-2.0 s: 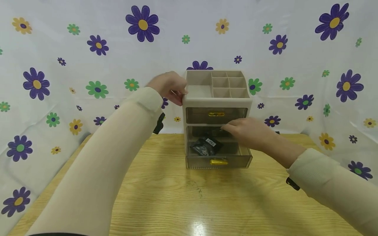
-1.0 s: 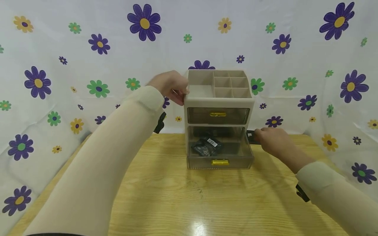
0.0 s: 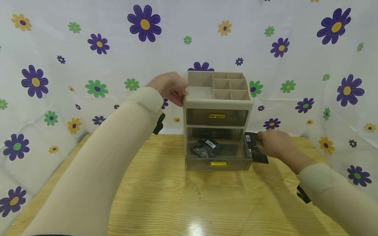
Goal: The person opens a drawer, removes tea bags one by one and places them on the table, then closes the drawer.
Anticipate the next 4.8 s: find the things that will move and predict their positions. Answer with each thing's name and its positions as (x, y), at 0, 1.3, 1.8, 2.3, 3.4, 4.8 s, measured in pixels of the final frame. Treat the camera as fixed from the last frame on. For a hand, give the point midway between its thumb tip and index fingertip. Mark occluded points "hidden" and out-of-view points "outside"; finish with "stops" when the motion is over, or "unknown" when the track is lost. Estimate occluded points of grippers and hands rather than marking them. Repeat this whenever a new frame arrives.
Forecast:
black tea bag sachet: (205, 148) (204, 151) (209, 143) (244, 126) (276, 142) (280, 156)
right hand: (250, 143) (197, 150) (201, 145) (234, 131) (266, 147) (217, 156)

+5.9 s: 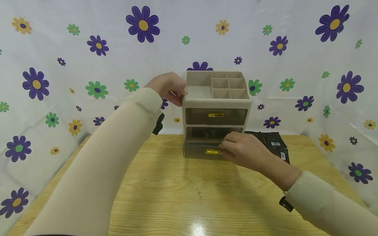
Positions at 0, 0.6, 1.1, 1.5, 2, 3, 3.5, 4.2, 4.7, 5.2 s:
smoky translucent drawer with gold handle: (214, 147) (215, 137) (213, 133) stops
smoky translucent drawer with gold handle: (212, 149) (212, 149) (212, 149) (212, 149) (207, 148) (204, 151) (210, 159) (212, 167) (215, 169) (215, 169)
right hand: (212, 149) (213, 135) (213, 136) (208, 145) (206, 144) (207, 149) (208, 162) (208, 171) (213, 154) (214, 155)

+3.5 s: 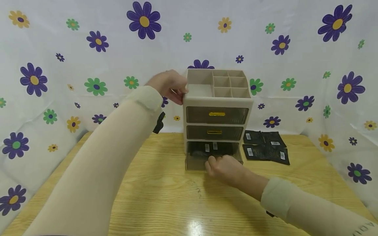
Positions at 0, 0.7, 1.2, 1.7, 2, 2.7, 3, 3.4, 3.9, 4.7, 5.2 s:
smoky translucent drawer with gold handle: (210, 158) (212, 166) (215, 167) stops
black tea bag sachet: (223, 148) (223, 148) (219, 154) (219, 157) (222, 151) (252, 134) (268, 139) (268, 155) (261, 167) (266, 168) (266, 168)
black tea bag sachet: (200, 149) (200, 149) (200, 149) (200, 149) (200, 149) (200, 149) (200, 149) (200, 149) (200, 149) (200, 149) (201, 158)
right hand: (208, 161) (208, 171) (213, 153) (214, 154) (216, 149) (241, 137) (250, 142) (250, 155) (246, 162) (207, 157) (194, 158)

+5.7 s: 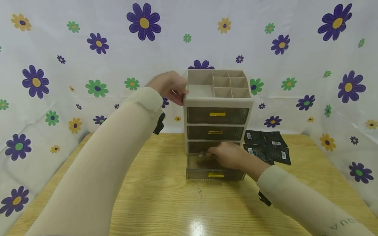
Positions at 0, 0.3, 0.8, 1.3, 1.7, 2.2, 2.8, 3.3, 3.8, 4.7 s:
black tea bag sachet: (208, 155) (215, 150) (255, 152) (277, 157) (283, 166) stops
right hand: (205, 154) (215, 149) (247, 150) (271, 154) (272, 167) (255, 155) (217, 167) (207, 169) (206, 164) unknown

